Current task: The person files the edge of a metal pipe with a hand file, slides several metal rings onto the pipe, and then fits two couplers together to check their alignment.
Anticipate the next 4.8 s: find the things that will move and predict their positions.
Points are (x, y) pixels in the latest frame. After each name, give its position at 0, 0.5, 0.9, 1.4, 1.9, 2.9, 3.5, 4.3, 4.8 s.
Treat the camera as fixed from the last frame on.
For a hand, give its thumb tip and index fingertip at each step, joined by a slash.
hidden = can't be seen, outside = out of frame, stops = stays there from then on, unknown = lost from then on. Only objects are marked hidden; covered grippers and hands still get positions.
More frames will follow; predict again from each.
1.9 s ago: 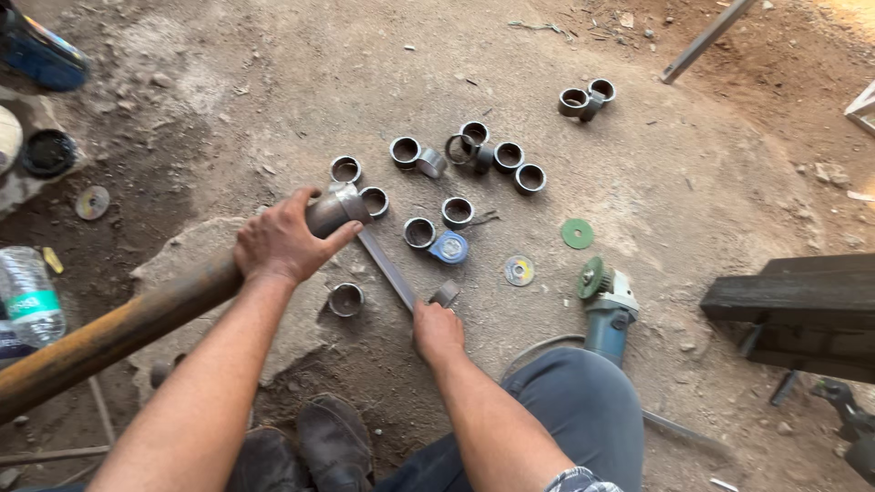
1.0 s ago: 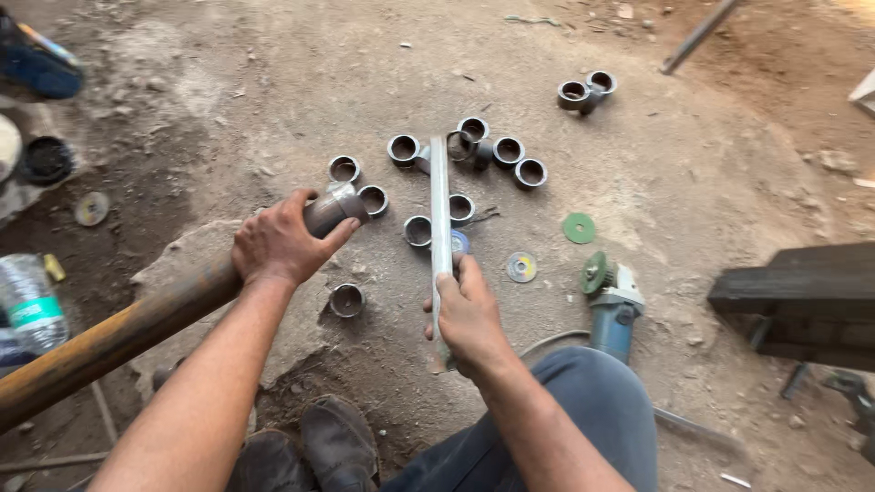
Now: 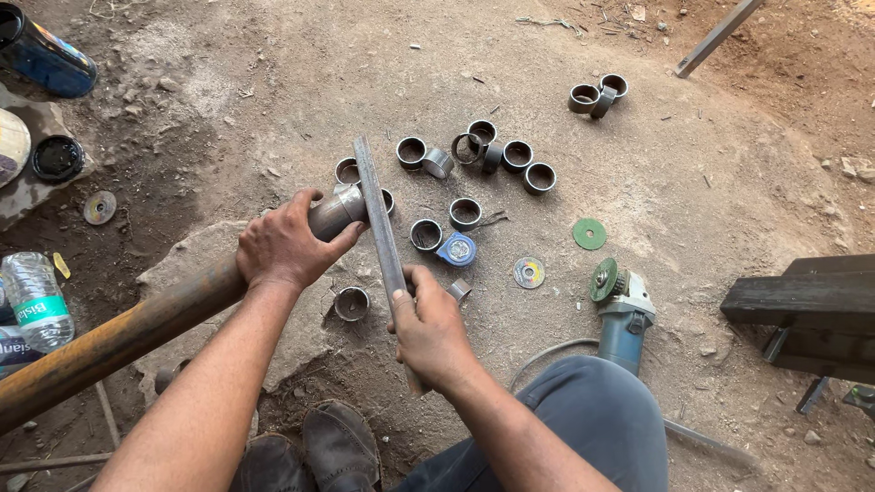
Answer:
long rusty steel pipe: (180, 306) (182, 305) (183, 303) (185, 301) (186, 305) (200, 285) (181, 289) (173, 291) (172, 292)
long flat metal file bar: (390, 262) (397, 263) (408, 256) (413, 250) (408, 252) (403, 258) (402, 255) stops
left hand: (357, 230)/(315, 202) (357, 229)/(314, 202) (359, 230)/(313, 203) (364, 241)/(330, 188) (359, 247)/(324, 188) (361, 236)/(325, 178) (342, 239)/(331, 185) (337, 244)/(331, 203) (331, 246)/(327, 211)
right hand: (394, 289)/(393, 278) (399, 287)/(396, 275) (412, 278)/(411, 267) (418, 267)/(416, 256) (415, 270)/(412, 259) (406, 273)/(404, 266) (410, 268)/(406, 259) stops

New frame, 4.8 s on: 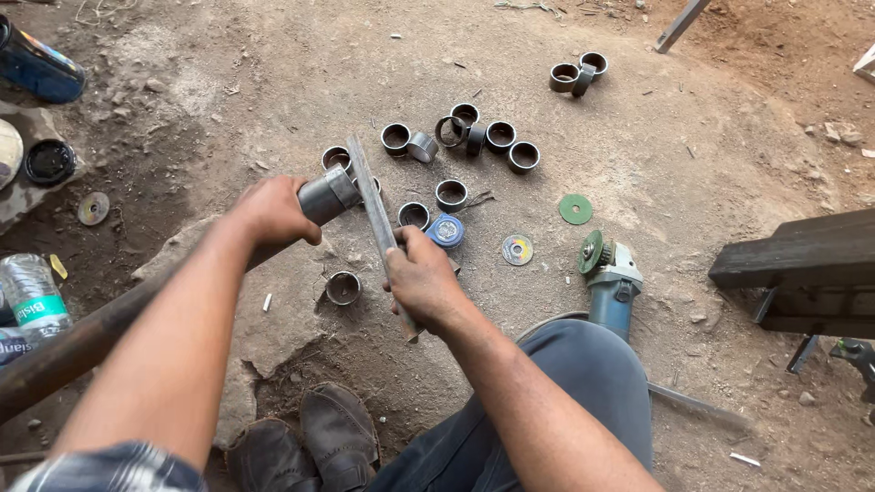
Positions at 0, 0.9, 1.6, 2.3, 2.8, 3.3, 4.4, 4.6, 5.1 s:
long rusty steel pipe: (157, 292) (152, 290) (162, 293) (166, 289) (180, 277) (177, 289) (163, 304) (166, 303) (133, 293)
long flat metal file bar: (383, 236) (409, 232) (429, 223) (419, 210) (433, 227) (435, 234) (333, 360) (301, 364) (285, 310)
short steel ring: (343, 187) (339, 186) (340, 187) (341, 190) (342, 180) (340, 188) (347, 188) (348, 185) (318, 176)
left hand: (314, 241)/(309, 207) (318, 242)/(303, 199) (314, 237)/(302, 202) (315, 242)/(303, 210) (303, 234)/(292, 209) (293, 221)/(287, 197) (307, 253)/(303, 209) (307, 252)/(298, 208) (238, 259)/(227, 214)
right hand: (390, 248)/(390, 245) (390, 248)/(392, 244) (397, 238)/(395, 234) (397, 236)/(396, 235) (399, 233)/(395, 229) (401, 241)/(399, 234) (412, 279)/(421, 276) (410, 300)/(416, 290) (415, 308)/(412, 292)

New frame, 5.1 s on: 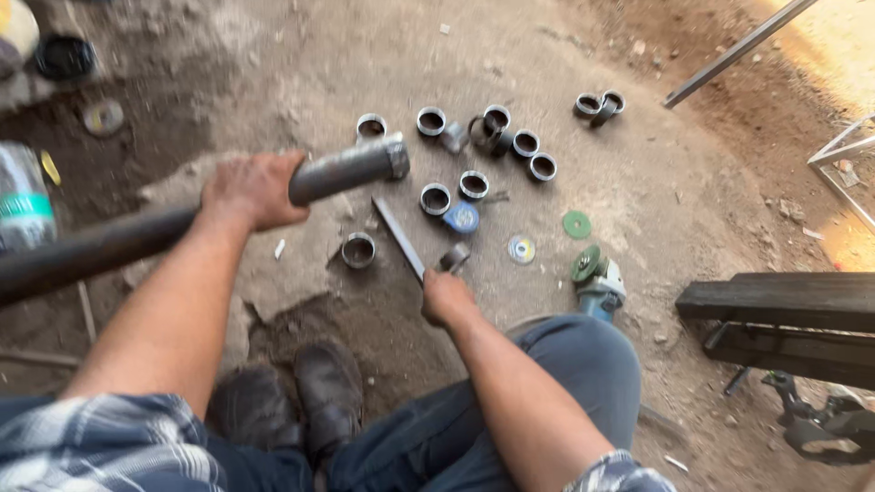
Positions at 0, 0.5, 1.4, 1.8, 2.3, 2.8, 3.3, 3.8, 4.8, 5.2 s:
long rusty steel pipe: (191, 221) (151, 247) (194, 266) (190, 266) (202, 265) stops
long flat metal file bar: (414, 260) (363, 305) stops
short steel ring: (396, 156) (365, 163) (409, 178) (404, 174) (410, 184) stops
small white chalk piece: (279, 249) (279, 249) hidden hidden (409, 168) (411, 168) (412, 166) hidden hidden hidden
left hand: (302, 213)/(299, 168) (274, 227)/(262, 188) (322, 240)/(307, 212) (324, 240)/(307, 213) (324, 240)/(309, 212) (322, 241)/(309, 213) (324, 243)/(312, 210) (323, 243)/(311, 209) (326, 244)/(320, 199) (311, 205)/(318, 191)
right hand: (435, 299)/(432, 285) (367, 259)/(367, 252) (306, 302)/(298, 301) (390, 213)/(374, 204) (396, 162)/(389, 156) (396, 161)/(387, 158) (390, 157)/(384, 154) (388, 164)/(387, 165) (388, 159)/(384, 157) (389, 164)/(380, 162)

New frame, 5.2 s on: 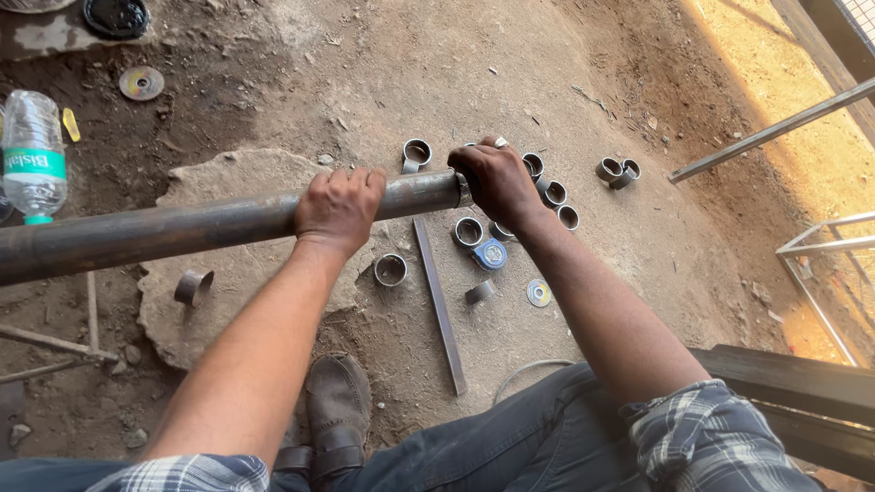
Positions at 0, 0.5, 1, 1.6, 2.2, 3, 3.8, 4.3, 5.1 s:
left hand: (361, 188)/(370, 174) (359, 225)/(370, 195) (363, 190)/(378, 173) (361, 213)/(372, 192) (355, 207)/(373, 194) (354, 207)/(370, 194) (362, 215)/(369, 193) (362, 193)/(369, 190) (356, 210)/(366, 194)

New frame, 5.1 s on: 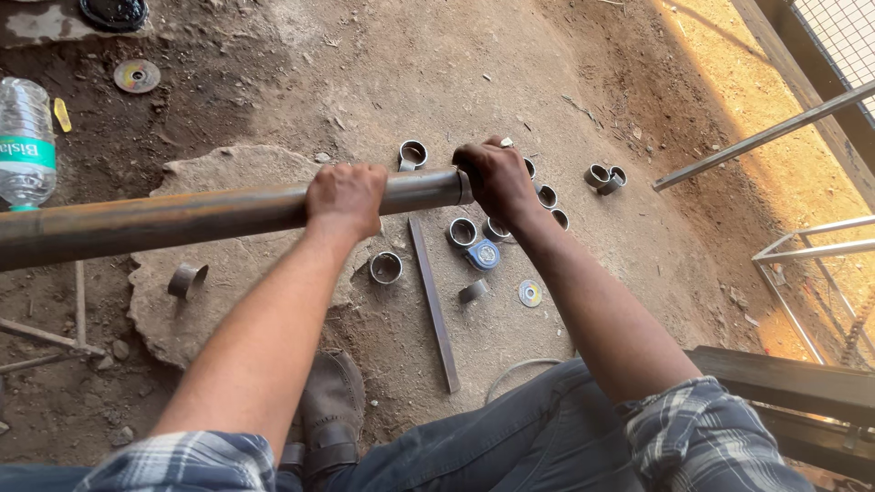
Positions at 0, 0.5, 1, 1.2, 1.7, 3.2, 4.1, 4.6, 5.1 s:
long rusty steel pipe: (235, 215) (241, 216) (238, 214) (239, 212) (235, 213) (215, 212) (237, 209) stops
left hand: (355, 207)/(365, 191) (367, 190)/(379, 177) (353, 216)/(360, 194) (355, 200)/(376, 183) (364, 217)/(368, 191) (363, 210)/(369, 179) (369, 210)/(368, 180) (370, 214)/(366, 182) (368, 211)/(364, 189)
right hand: (462, 165)/(457, 164) (464, 158)/(459, 156) (465, 177)/(457, 173) (465, 163)/(458, 162) (466, 173)/(456, 168) (416, 331)/(408, 333) (449, 213)/(451, 152) (466, 202)/(454, 159) (463, 198)/(456, 160)

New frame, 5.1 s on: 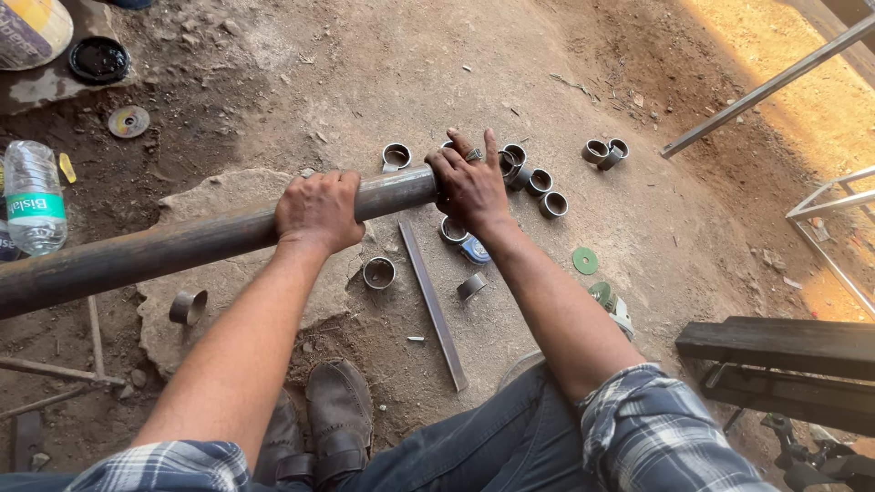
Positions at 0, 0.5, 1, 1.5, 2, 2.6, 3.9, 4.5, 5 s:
long rusty steel pipe: (221, 236) (217, 240) (212, 246) (218, 246) (227, 232) (222, 230) (224, 228) (276, 220) (276, 222)
short steel ring: (440, 183) (444, 182) (441, 184) (545, 196) (474, 246) hidden (452, 254) stops
right hand: (445, 194)/(430, 157) (449, 198)/(433, 154) (435, 185)/(427, 154) (540, 219)/(533, 189) (485, 260)/(471, 206) (389, 318)/(371, 256) (384, 347)/(367, 307) stops

